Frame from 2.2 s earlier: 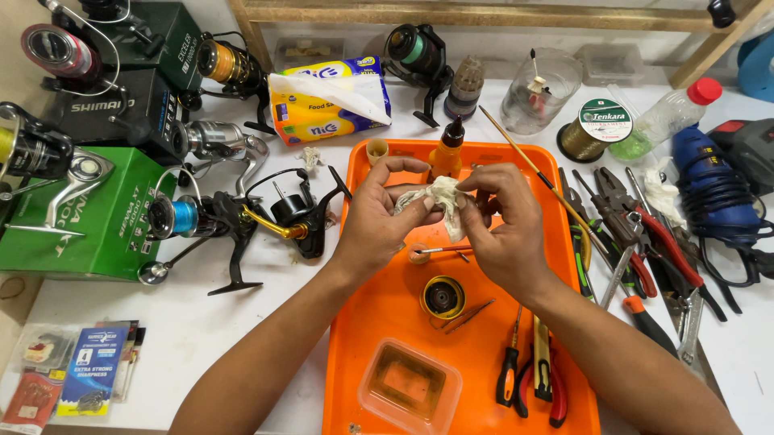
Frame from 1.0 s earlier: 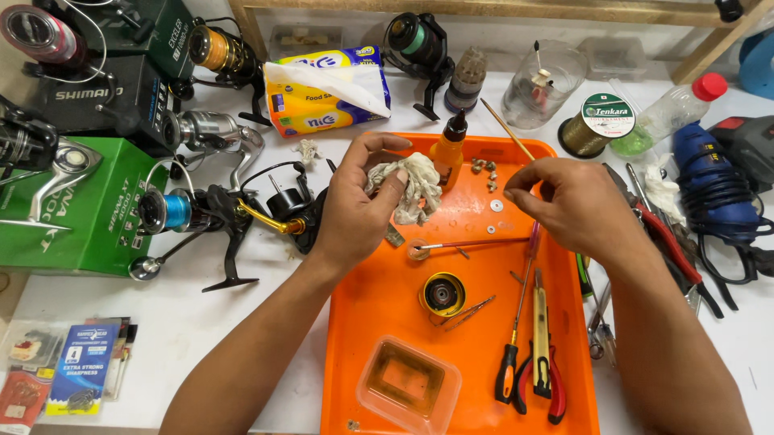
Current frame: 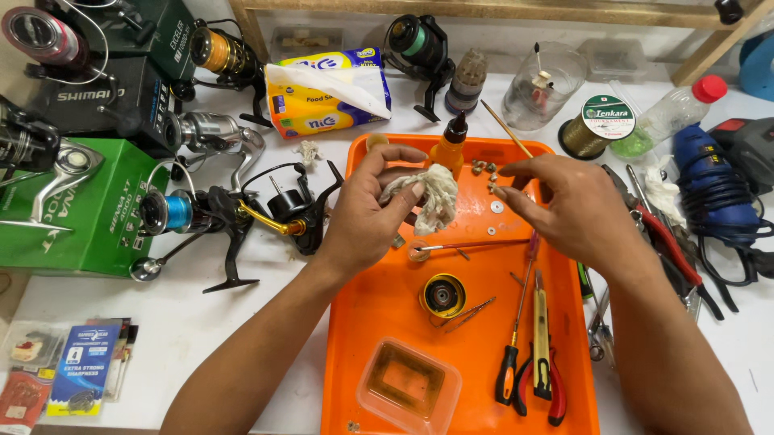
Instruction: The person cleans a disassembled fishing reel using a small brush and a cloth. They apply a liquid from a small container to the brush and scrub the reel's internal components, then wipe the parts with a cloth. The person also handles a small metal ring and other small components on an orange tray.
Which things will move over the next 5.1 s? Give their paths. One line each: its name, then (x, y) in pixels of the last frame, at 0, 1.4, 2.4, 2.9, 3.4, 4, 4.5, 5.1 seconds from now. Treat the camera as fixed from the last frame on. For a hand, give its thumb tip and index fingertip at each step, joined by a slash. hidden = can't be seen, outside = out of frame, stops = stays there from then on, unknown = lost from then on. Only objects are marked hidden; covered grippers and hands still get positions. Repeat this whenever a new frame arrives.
crumpled stained white cloth: (426, 196) (438, 214) (402, 169) (399, 168) (410, 193) (384, 193) stops
left hand: (416, 186)/(419, 160) (448, 210)/(455, 206) (410, 178)/(406, 157) (402, 174)/(406, 145) (400, 190)/(405, 174) (345, 194)/(354, 178) (287, 247)/(261, 230) (285, 224)/(292, 224)
right hand: (509, 192)/(506, 171) (491, 200)/(485, 177) (503, 228)/(495, 222) (496, 232)/(497, 221) (497, 221)/(511, 220) (517, 198)/(520, 193) (515, 200)/(515, 196) (520, 203)/(520, 202)

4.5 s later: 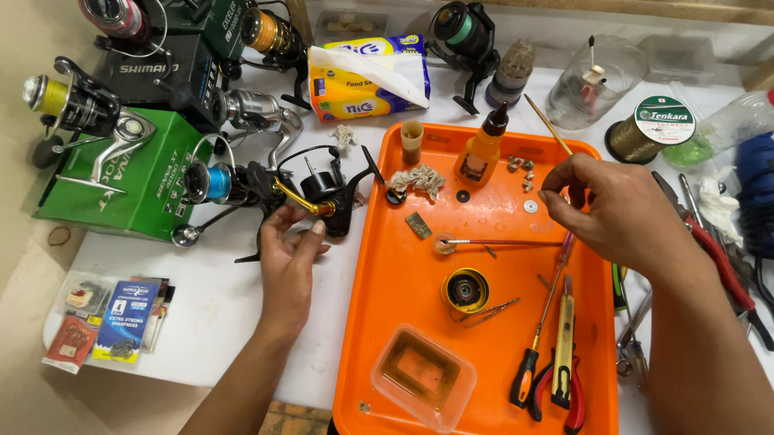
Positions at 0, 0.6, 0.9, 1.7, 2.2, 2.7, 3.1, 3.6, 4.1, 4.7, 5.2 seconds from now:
black fishing reel body with gold handle: (327, 196) (326, 193) (317, 192) (413, 218) (402, 207) (436, 218) (454, 238) (453, 240) (450, 240) (453, 259) (401, 224)
small metal washer ring: hidden hidden hidden hidden hidden (546, 176) (504, 193) (496, 198) (497, 207) hidden hidden
left hand: (316, 226)/(293, 207) (316, 203)/(323, 205) (315, 215)/(326, 212) (385, 168)/(400, 183) (351, 181)/(393, 187) (406, 209)/(414, 169) (422, 224)/(440, 184) (422, 226)/(441, 186) (424, 231)/(439, 174) (430, 258)/(445, 179) (364, 195)/(394, 162)
right hand: (552, 198)/(552, 195) (557, 202)/(557, 201) (563, 196)/(565, 194) (587, 200)/(600, 172) (566, 172)/(571, 172) (556, 176)/(558, 176) (516, 200)/(521, 195) (510, 208)/(509, 197) (508, 221)/(510, 214) (483, 263)/(483, 250) (594, 193)/(608, 213)

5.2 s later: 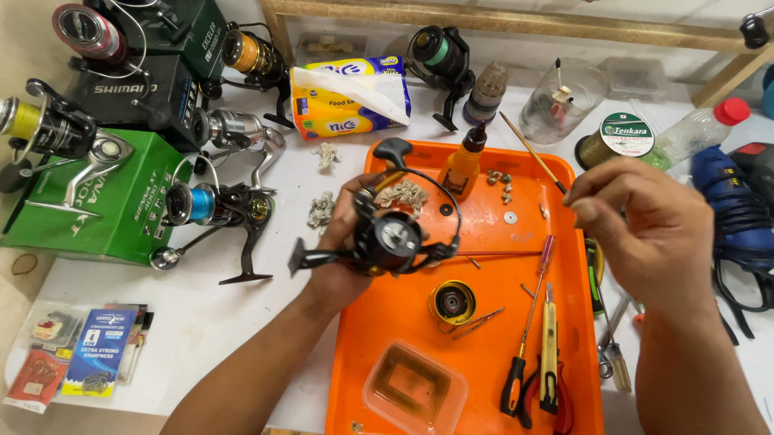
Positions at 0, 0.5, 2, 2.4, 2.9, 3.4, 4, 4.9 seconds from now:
black fishing reel body with gold handle: (389, 240) (337, 205) (320, 190) (326, 195) stops
small red-handled brush: (498, 254) (498, 254) (490, 224) (489, 233) (485, 239) (495, 238) (497, 242) (488, 240)
tiny clear cup of grease: (429, 258) (429, 258) (429, 258) (429, 258) (429, 258) (429, 258) (432, 245) (423, 242)
left hand: (352, 214)/(380, 180) (291, 188)/(332, 177) (280, 173)/(297, 180) (289, 179)/(290, 172) (297, 200)/(269, 182) (409, 284)/(423, 237) (432, 260)/(432, 240) (426, 256)/(424, 238)
right hand: (570, 207)/(584, 225) (507, 229)/(509, 217) (503, 238)/(504, 234) (500, 248)/(502, 244) (501, 249)/(501, 246) (515, 247)/(514, 242) (512, 256)/(517, 250) (510, 253)/(514, 245)

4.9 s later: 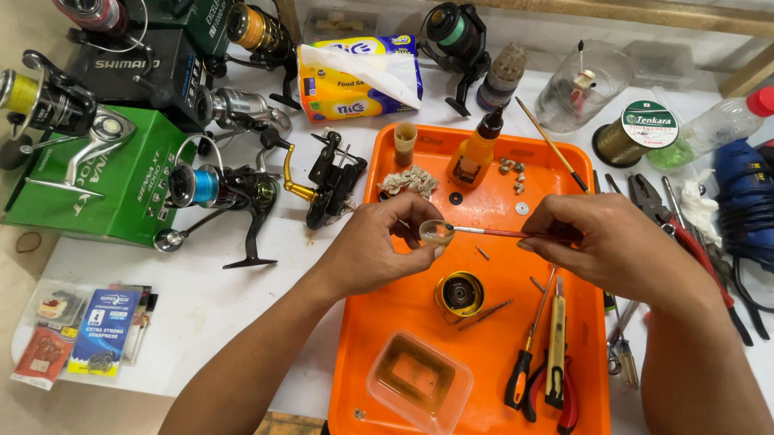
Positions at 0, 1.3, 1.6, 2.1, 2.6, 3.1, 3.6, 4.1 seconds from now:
small red-handled brush: (505, 233) (503, 234) (512, 229) (512, 229) (522, 226) (538, 212) (633, 250) (662, 211)
tiny clear cup of grease: (437, 233) (439, 232) (432, 223) (433, 223) (431, 218) (444, 232) (437, 240) (442, 243)
left hand: (439, 248)/(438, 230) (442, 246)/(443, 226) (435, 235)/(438, 217) (437, 235)/(438, 217) (435, 232)/(435, 211) (442, 244)/(443, 225) (449, 239)/(436, 235) (333, 224)/(302, 143)
right hand: (526, 247)/(531, 239) (519, 248)/(525, 238) (534, 243)/(535, 237) (535, 241)/(536, 238) (549, 236)/(539, 234) (580, 228)/(562, 235) (608, 264)/(605, 231) (638, 221)/(635, 199)

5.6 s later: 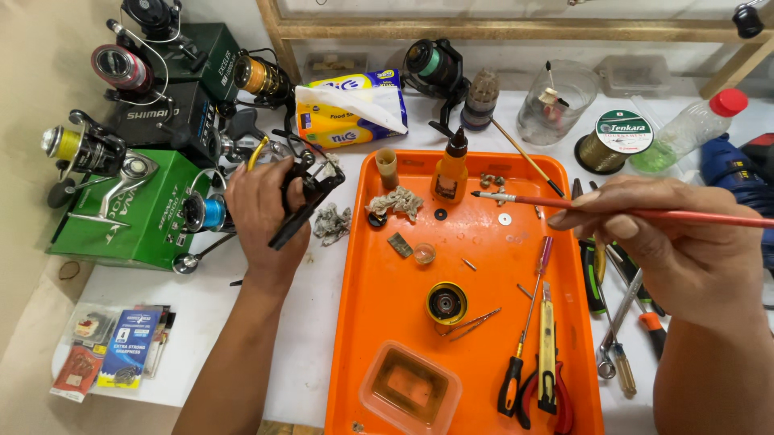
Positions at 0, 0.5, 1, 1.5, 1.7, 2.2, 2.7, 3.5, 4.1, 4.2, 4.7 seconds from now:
black fishing reel body with gold handle: (305, 187) (406, 221) (407, 261) (402, 261) (401, 256) (405, 247) (408, 247) (399, 266) stops
small red-handled brush: (629, 211) (634, 223) (573, 233) (543, 238) (546, 242) (546, 267) (531, 282) (542, 268) (554, 276) (555, 268) (550, 262)
left hand: (298, 181)/(290, 163) (375, 180)/(408, 184) (381, 219)/(420, 226) (375, 218)/(418, 224) (371, 214)/(413, 221) (376, 211)/(410, 211) (375, 213)/(409, 207) (367, 212)/(424, 243) (368, 207)/(421, 230) (371, 206)/(419, 226) (372, 207)/(424, 237)
right hand: (611, 223)/(581, 200) (635, 229)/(631, 209) (555, 240)/(548, 231) (527, 243)/(517, 237) (528, 244)/(520, 241) (517, 267)/(512, 258) (502, 278)/(495, 265) (517, 268)/(504, 265) (531, 273)/(512, 273) (530, 267)/(515, 262) (522, 263)/(509, 262)

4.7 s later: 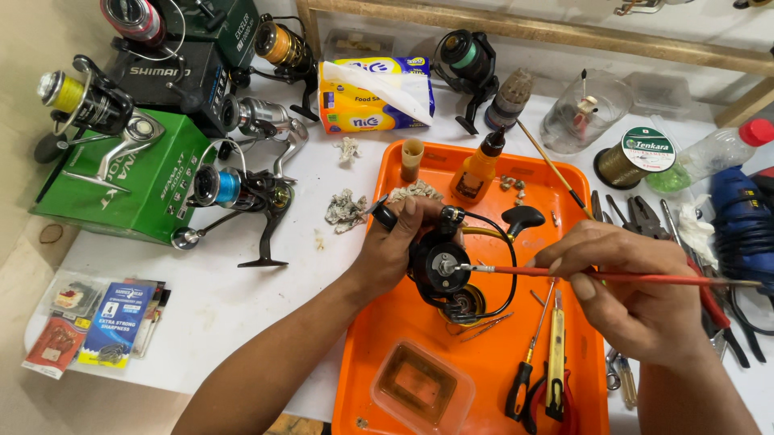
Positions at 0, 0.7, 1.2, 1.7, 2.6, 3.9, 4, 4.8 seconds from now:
black fishing reel body with gold handle: (440, 262) (439, 259) (435, 255) (372, 221) (371, 235) (373, 242) (372, 242) (364, 238)
small red-handled brush: (605, 275) (601, 264) (622, 266) (689, 173) (616, 200) (568, 265) (568, 248) (469, 208)
left hand: (415, 199)/(459, 236) (413, 196)/(454, 219) (406, 190)/(447, 217) (319, 164)/(370, 175) (314, 188)/(364, 195) (317, 201)/(365, 203) (318, 200)/(364, 202) (309, 199)/(365, 199)
right hand: (575, 274)/(557, 271) (579, 260)/(564, 257) (632, 272)/(617, 255) (651, 220)/(637, 171) (585, 280)/(557, 188) (583, 289)/(554, 257) (567, 262)/(550, 246) (464, 216)/(461, 230)

